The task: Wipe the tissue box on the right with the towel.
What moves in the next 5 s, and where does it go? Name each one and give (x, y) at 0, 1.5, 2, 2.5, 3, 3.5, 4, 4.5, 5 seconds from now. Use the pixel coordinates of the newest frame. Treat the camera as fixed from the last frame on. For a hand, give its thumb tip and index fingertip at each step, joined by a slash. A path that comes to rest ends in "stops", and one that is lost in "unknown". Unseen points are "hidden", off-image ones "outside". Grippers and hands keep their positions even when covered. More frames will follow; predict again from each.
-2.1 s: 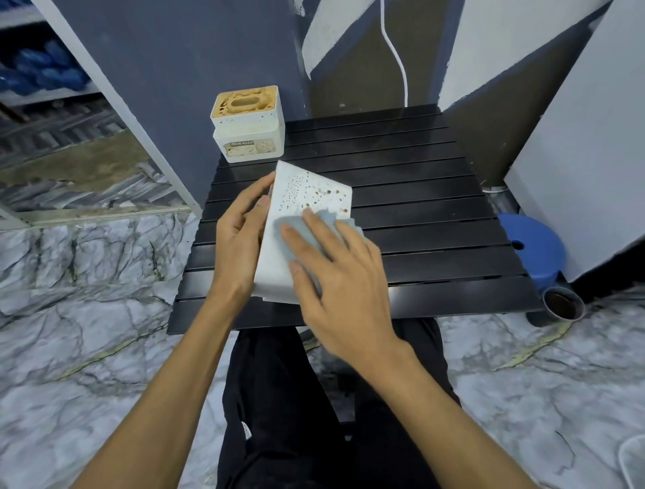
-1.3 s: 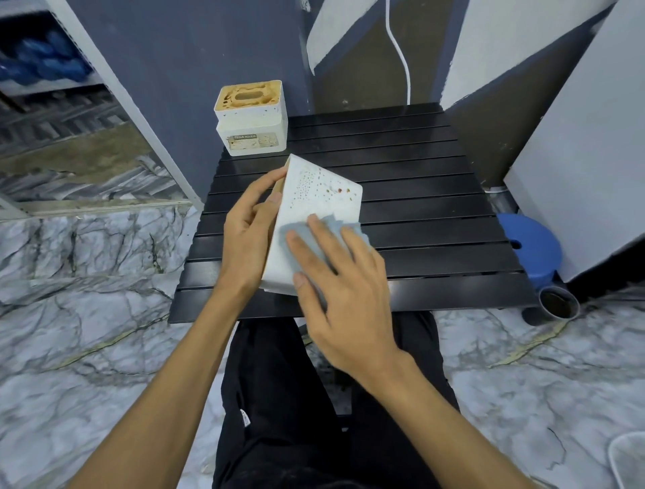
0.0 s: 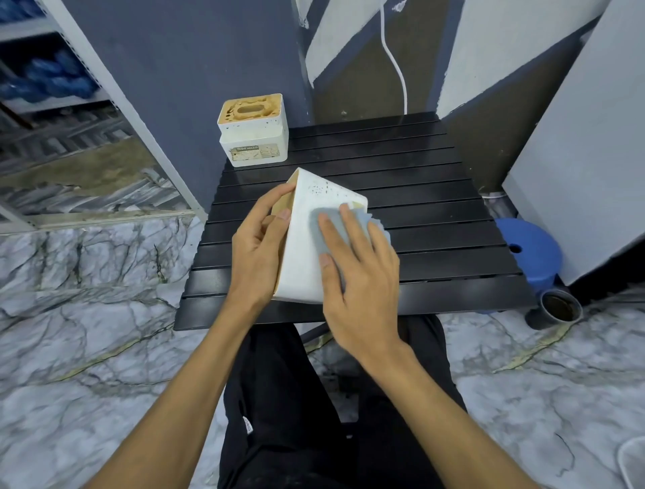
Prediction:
white tissue box with wooden lid: (312, 237) (310, 238) (297, 251) (300, 252) (299, 246) (302, 248) (298, 244) (291, 243) (292, 244)
gray-blue towel: (346, 236) (323, 233) (312, 230) (317, 218) (309, 237) (327, 204) (324, 207) (324, 251) (321, 248)
left hand: (286, 211)/(297, 185) (280, 214)/(289, 188) (267, 198)/(275, 183) (262, 208)/(264, 191) (262, 201)/(265, 188) (266, 202)/(263, 193) (265, 208)/(265, 196) (268, 218)/(265, 203) (265, 213)/(269, 202)
right hand: (328, 251)/(327, 213) (307, 248)/(301, 210) (294, 252)/(285, 211) (301, 233)/(296, 193) (292, 256)/(284, 217) (316, 217)/(313, 180) (316, 217)/(310, 184) (322, 261)/(313, 231) (322, 250)/(313, 222)

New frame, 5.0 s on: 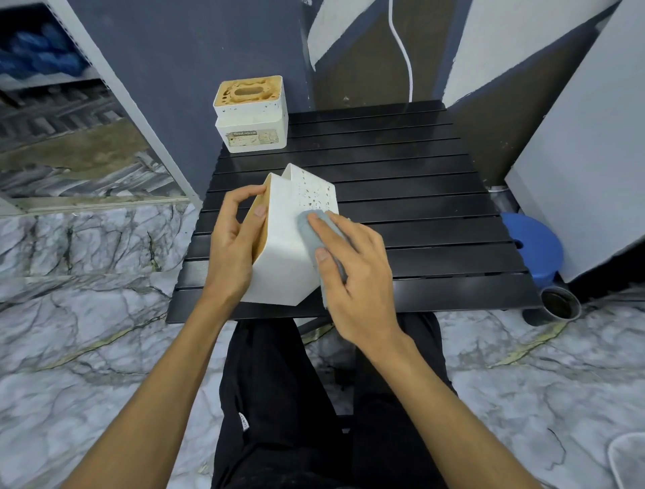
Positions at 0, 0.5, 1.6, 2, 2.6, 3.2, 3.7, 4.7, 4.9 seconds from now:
white tissue box with wooden lid: (291, 237) (296, 239) (291, 237) (290, 237) (300, 241) stops
gray-blue towel: (322, 242) (322, 239) (305, 252) (300, 246) (306, 244) (329, 230) (324, 232) (309, 237) (326, 220)
left hand: (264, 204)/(268, 192) (263, 213)/(272, 197) (256, 211)/(264, 198) (259, 197)/(268, 189) (277, 195)/(286, 187) (290, 198)/(297, 187) stops
right hand: (324, 245)/(314, 215) (322, 243)/(313, 212) (290, 269)/(279, 233) (298, 256)/(286, 225) (304, 254)/(296, 221) (321, 239)/(318, 201) (319, 241)/(310, 207) (302, 247)/(293, 213) (328, 223)/(321, 193)

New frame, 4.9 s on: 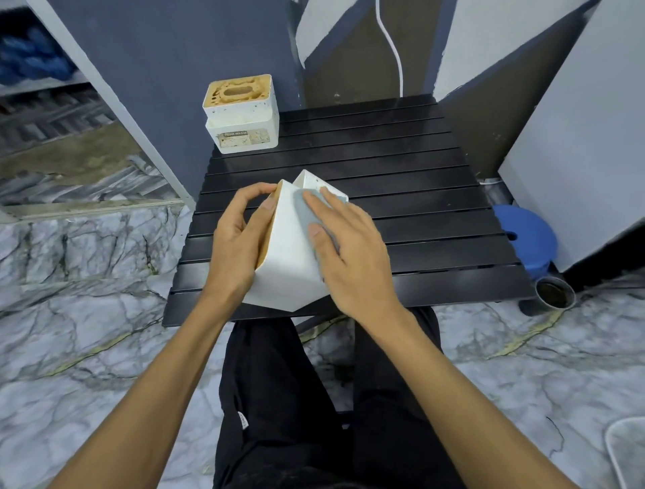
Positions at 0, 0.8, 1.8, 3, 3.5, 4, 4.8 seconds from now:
white tissue box with wooden lid: (295, 242) (293, 243) (293, 242) (294, 245) (291, 245) (286, 244) (278, 245)
gray-blue towel: (316, 219) (314, 210) (318, 232) (323, 190) (325, 189) (313, 187) (292, 189)
left hand: (274, 196)/(282, 187) (268, 202)/(277, 191) (264, 204)/(273, 191) (273, 201)/(280, 191) (269, 201)/(277, 191) (257, 204)/(267, 190) (246, 199)/(260, 196)
right hand: (318, 221)/(311, 192) (316, 218)/(307, 187) (311, 240)/(302, 208) (325, 194)/(317, 166) (329, 195)/(321, 166) (315, 196)/(308, 168) (284, 198)/(276, 171)

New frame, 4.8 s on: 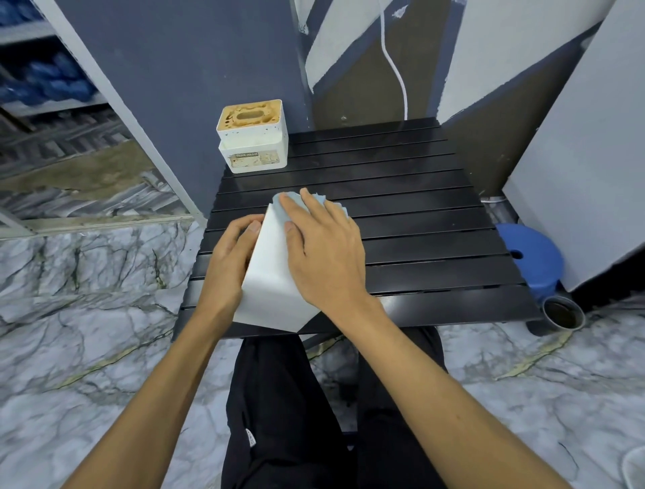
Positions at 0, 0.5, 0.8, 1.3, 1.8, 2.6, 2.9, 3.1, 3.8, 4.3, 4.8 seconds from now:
white tissue box with wooden lid: (287, 264) (282, 269) (284, 257) (290, 265) (302, 259) (309, 259) (306, 259) (307, 259) (311, 259) (315, 261) (316, 262)
gray-blue towel: (302, 212) (298, 228) (291, 236) (335, 238) (330, 280) (340, 269) (327, 258) (335, 269) (339, 235) (343, 229) (346, 235)
left hand: (259, 220)/(271, 217) (272, 212)/(280, 234) (261, 219)/(267, 229) (260, 249)/(260, 227) (264, 240)/(272, 223) (280, 240)/(288, 220) (275, 241)/(286, 222) (276, 240)/(286, 221) (285, 240)/(291, 216) (292, 238)/(298, 212) (292, 238)/(300, 213)
right hand: (294, 221)/(287, 194) (289, 245)/(281, 211) (279, 259)/(272, 219) (334, 248)/(326, 217) (335, 293)/(323, 261) (346, 273)/(336, 242) (332, 263)/(319, 234) (337, 278)/(327, 247) (341, 235)/(334, 207) (343, 239)/(337, 210) (348, 243)/(343, 212)

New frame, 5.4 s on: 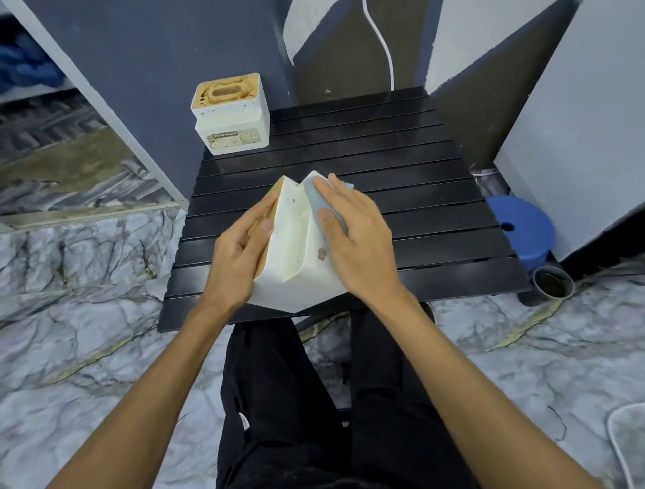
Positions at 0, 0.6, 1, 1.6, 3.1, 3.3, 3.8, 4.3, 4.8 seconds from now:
white tissue box with wooden lid: (299, 244) (302, 245) (304, 245) (315, 248) (294, 244) (295, 243) (291, 242) stops
gray-blue towel: (321, 200) (326, 186) (326, 186) (366, 204) (337, 209) (335, 221) (332, 228) (332, 226) (330, 222)
left hand: (274, 220)/(281, 191) (275, 221)/(281, 193) (273, 222)/(280, 191) (292, 224)/(298, 195) (302, 222)/(305, 200) (301, 222)/(305, 197) (305, 220)/(305, 193) stops
right hand: (328, 207)/(319, 177) (330, 171)/(316, 154) (331, 168)/(314, 153) (345, 168)/(326, 179) (332, 221)/(330, 194) (331, 237)/(326, 215) (326, 242)/(324, 214) (326, 241)/(324, 216) (322, 232)/(325, 209)

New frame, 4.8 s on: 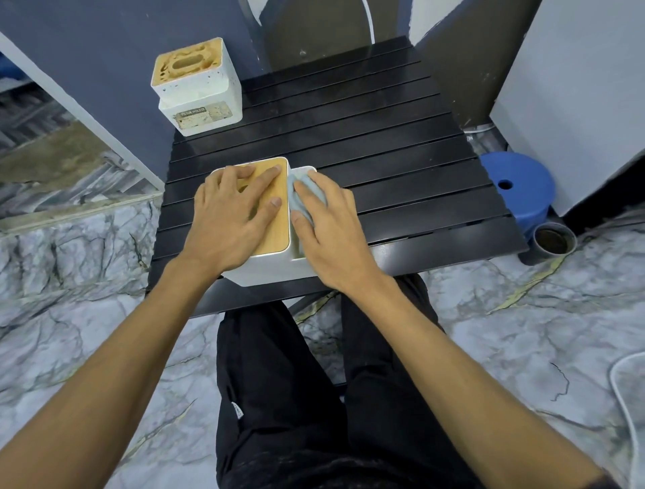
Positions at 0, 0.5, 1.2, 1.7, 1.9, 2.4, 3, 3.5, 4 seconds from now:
white tissue box with wooden lid: (265, 221) (264, 221) (263, 217) (254, 213) (252, 211) (251, 211) (248, 211) (256, 211) (258, 211)
gray-blue towel: (305, 197) (305, 210) (308, 209) (305, 212) (304, 226) (302, 223) (298, 219) (301, 193) (300, 184)
left hand: (275, 195)/(274, 166) (273, 194)/(272, 166) (270, 190)/(270, 163) (262, 177)/(254, 158) (259, 175)/(250, 157) (260, 176)/(251, 155) (255, 175)/(245, 158) (266, 177)/(259, 156) (270, 180)/(266, 157)
right hand: (297, 209)/(299, 183) (299, 221)/(302, 197) (301, 218)/(300, 203) (301, 219)/(301, 199) (297, 236)/(299, 206) (297, 233)/(299, 202) (289, 236)/(298, 202) (293, 195)/(290, 187) (291, 195)/(291, 184)

